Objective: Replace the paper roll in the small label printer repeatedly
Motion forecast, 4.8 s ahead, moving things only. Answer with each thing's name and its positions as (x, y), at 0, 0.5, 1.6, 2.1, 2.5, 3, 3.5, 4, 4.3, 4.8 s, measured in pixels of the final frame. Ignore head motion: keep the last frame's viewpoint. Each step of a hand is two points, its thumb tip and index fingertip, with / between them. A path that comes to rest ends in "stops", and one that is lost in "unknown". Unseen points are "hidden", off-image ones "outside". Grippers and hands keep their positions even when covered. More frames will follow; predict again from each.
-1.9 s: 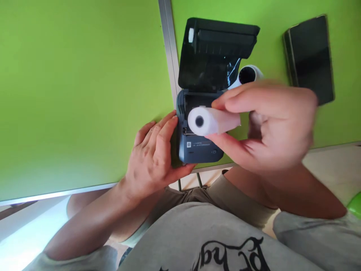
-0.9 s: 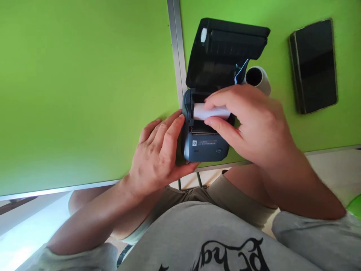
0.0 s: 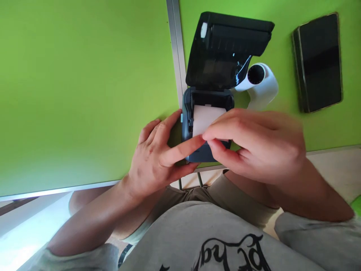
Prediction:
white paper roll with narrow core: (209, 120) (209, 121) (209, 122) (209, 142) (212, 143) stops
left hand: (196, 160)/(205, 134) (194, 158)/(202, 139) (192, 155)/(202, 139) (193, 157)/(204, 139) (195, 158)/(203, 130) (194, 157)/(200, 128) (200, 159)/(197, 121) (204, 163)/(186, 112) stops
right hand: (213, 138)/(205, 142) (234, 103)/(233, 103) unknown

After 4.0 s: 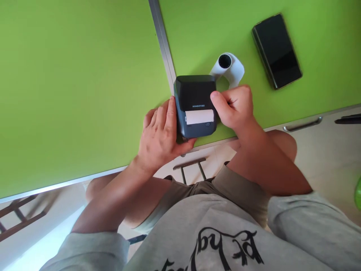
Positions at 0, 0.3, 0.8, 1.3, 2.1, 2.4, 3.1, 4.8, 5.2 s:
white paper roll with narrow core: (200, 117) (200, 117) (200, 117) (200, 117) (200, 117) (200, 117) (200, 117) hidden (252, 49)
right hand: (209, 92)/(232, 113) (211, 92)/(234, 112) (207, 92)/(234, 112) (207, 92)/(234, 111) (208, 94)/(235, 112) (206, 95)/(235, 112) (204, 108)/(231, 119) unknown

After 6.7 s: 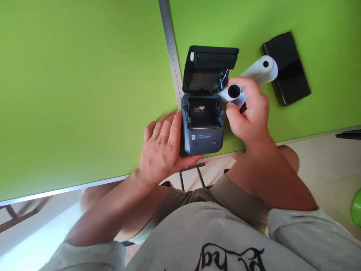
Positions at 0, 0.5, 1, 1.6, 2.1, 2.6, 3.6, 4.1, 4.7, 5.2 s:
thin paper roll with wide black core: (232, 94) (232, 93) (233, 90) (232, 91) (233, 91) (210, 104) (205, 110) (205, 118) (206, 121) (209, 133)
left hand: (206, 156)/(181, 112) (205, 155)/(181, 113) (204, 157)/(183, 111) (205, 157)/(182, 111) (205, 158)/(182, 111) (206, 158)/(181, 112) (204, 155)/(182, 113) (199, 154)/(203, 127) (199, 154)/(205, 132) (199, 154)/(202, 124)
right hand: (226, 104)/(224, 84) (222, 105)/(229, 80) (224, 103)/(230, 79) (220, 104)/(228, 78) (223, 104)/(229, 76) (210, 112)/(208, 103) (209, 111)/(207, 116) (223, 115)/(212, 116) (248, 94)/(246, 62) (223, 102)/(219, 88)

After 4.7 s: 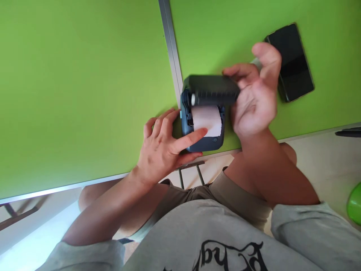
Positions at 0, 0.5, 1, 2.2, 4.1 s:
thin paper roll with wide black core: (206, 117) (209, 130) stops
left hand: (198, 152)/(205, 128) (199, 152)/(202, 121) (200, 151)/(200, 119) (204, 156)/(183, 109) (202, 154)/(183, 109)
right hand: (251, 88)/(249, 54) (224, 97)/(220, 82) (208, 111)/(207, 97) (220, 97)/(212, 90) (232, 126)/(225, 101)

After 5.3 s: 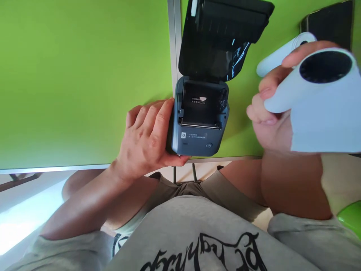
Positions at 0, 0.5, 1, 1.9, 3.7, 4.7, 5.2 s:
white paper roll with narrow core: (285, 53) (285, 53) (285, 53) (297, 53) (278, 84) (233, 96) (209, 96)
thin paper roll with wide black core: (310, 84) (273, 88) (260, 67) (254, 68) stops
left hand: (196, 162)/(178, 98) (199, 161)/(176, 97) (193, 156)/(175, 95) (194, 167)/(173, 97) (198, 150)/(178, 97) (201, 157)/(180, 95) (202, 161)/(178, 96)

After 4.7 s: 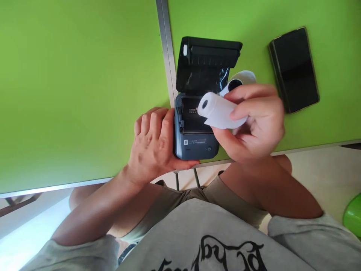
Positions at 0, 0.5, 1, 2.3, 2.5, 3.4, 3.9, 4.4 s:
white paper roll with narrow core: (221, 111) (203, 111) (204, 111) (182, 167) (184, 168) (183, 159) (187, 161) (210, 155)
left hand: (202, 162)/(179, 110) (203, 165)/(177, 111) (202, 165)/(176, 110) (187, 168)/(201, 148) (187, 190)/(199, 153) (187, 164)/(181, 151) (185, 163)/(178, 176) (198, 160)/(196, 144)
right hand: (214, 122)/(227, 120) (206, 115)/(201, 114) (202, 117)/(205, 116) unknown

